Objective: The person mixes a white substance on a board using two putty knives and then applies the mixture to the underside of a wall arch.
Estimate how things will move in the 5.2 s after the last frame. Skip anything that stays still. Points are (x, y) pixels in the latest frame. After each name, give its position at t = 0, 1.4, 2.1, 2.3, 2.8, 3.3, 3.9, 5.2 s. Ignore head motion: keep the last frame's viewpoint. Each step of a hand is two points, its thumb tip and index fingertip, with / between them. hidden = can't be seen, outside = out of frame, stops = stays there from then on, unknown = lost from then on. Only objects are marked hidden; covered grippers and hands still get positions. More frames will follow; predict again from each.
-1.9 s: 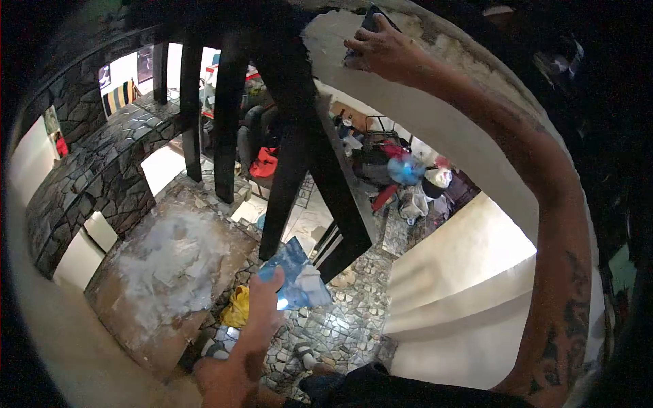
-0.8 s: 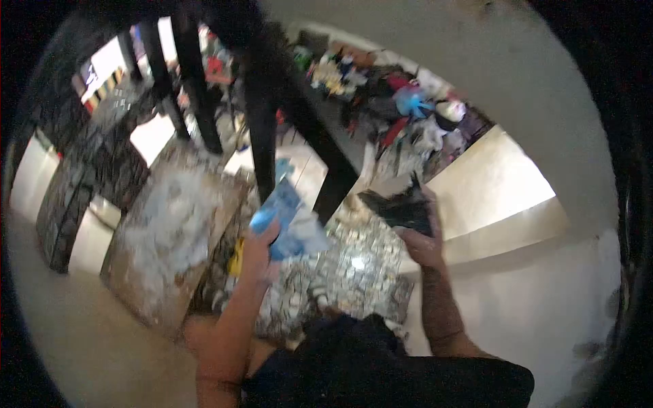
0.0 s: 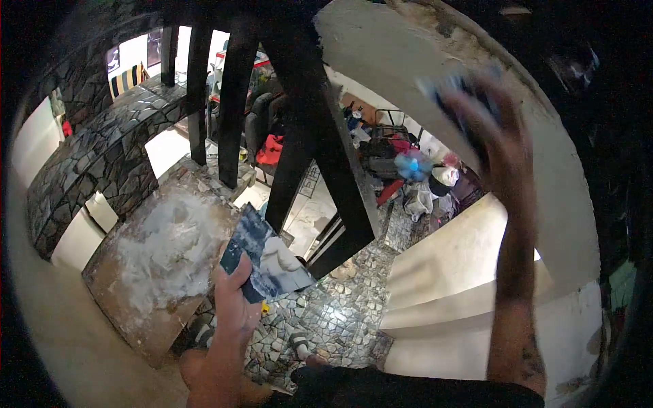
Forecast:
blue metal putty knife: (263, 257) (271, 257) (288, 268) (289, 275) (359, 274) (344, 273) (299, 272) (272, 270)
dark metal putty knife: (461, 107) (371, 25) (501, 113) (528, 156) (408, 290) (360, 321) (368, 269) (588, 130)
left hand: (247, 257)/(253, 242) (257, 255)/(258, 243) (275, 264)/(275, 254) (282, 270)/(281, 258) (355, 269)/(346, 258) (343, 271)/(338, 257) (288, 261)/(286, 256) (255, 269)/(248, 252)
right hand: (442, 125)/(429, 99) (380, 53)/(352, 49) (494, 147)/(480, 135) (515, 185)/(502, 170) (402, 308)/(415, 271) (359, 333)/(358, 311) (371, 288)/(365, 260) (578, 147)/(594, 126)

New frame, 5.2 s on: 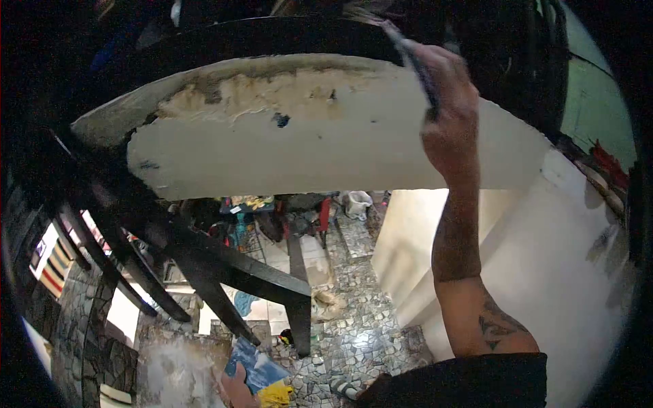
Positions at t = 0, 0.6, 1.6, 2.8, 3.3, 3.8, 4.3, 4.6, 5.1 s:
blue metal putty knife: (253, 367) (265, 385) (280, 380) (297, 364) (284, 385) (289, 380) (270, 366) (271, 364) (254, 365)
dark metal putty knife: (414, 63) (482, 108) (444, 182) (507, 206) (471, 105) (364, 93) (335, 325) (297, 355) (283, 374)
left hand: (241, 375)/(226, 366) (252, 380)/(249, 376) (264, 373)/(260, 369) (290, 362)/(293, 354) (276, 382)/(281, 376) (280, 384)/(284, 373) (265, 372)/(259, 361) (268, 364)/(261, 355) (255, 372)/(241, 367)
right hand: (417, 94)/(419, 52) (498, 131)/(496, 94) (445, 195)/(444, 169) (497, 210)/(503, 200) (459, 114)/(479, 108) (335, 90)/(373, 68) (346, 330)/(335, 305) (321, 365)/(298, 355) (305, 377)/(278, 375)

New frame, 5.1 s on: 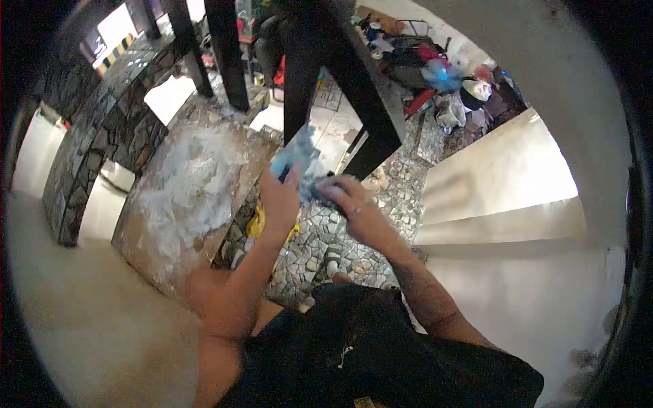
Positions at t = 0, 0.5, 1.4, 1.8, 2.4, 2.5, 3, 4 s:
blue metal putty knife: (299, 165) (304, 185) (301, 178) (276, 178) (312, 178) (315, 175) (317, 163) (330, 175)
dark metal putty knife: (326, 191) (583, 220) hidden hidden hidden hidden (372, 175) hidden
left hand: (295, 174)/(283, 163) (296, 173)/(294, 165) (291, 167)/(290, 158) (271, 167)/(271, 157) (297, 169)/(301, 164) (301, 165)/(305, 161) (309, 159)/(308, 150) (321, 175)/(316, 165)
right hand: (345, 209)/(322, 188) (584, 226)/(586, 216) unknown

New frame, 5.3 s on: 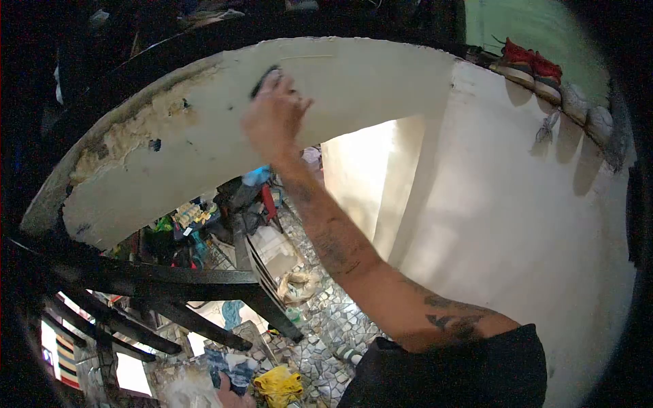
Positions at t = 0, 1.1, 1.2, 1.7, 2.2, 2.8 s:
dark metal putty knife: (267, 84) (223, 66) (181, 91) (231, 349) (248, 344) (327, 237)
left hand: (221, 369)/(225, 362) (222, 378)/(223, 371) (223, 380)/(223, 373) (210, 374)/(206, 367) (219, 369)/(211, 369) (216, 381)/(215, 380)
right hand: (257, 104)/(279, 75) (214, 87)/(234, 62) (180, 115)/(192, 83) (247, 362)/(217, 339) (269, 346)/(237, 347) (334, 255)/(323, 226)

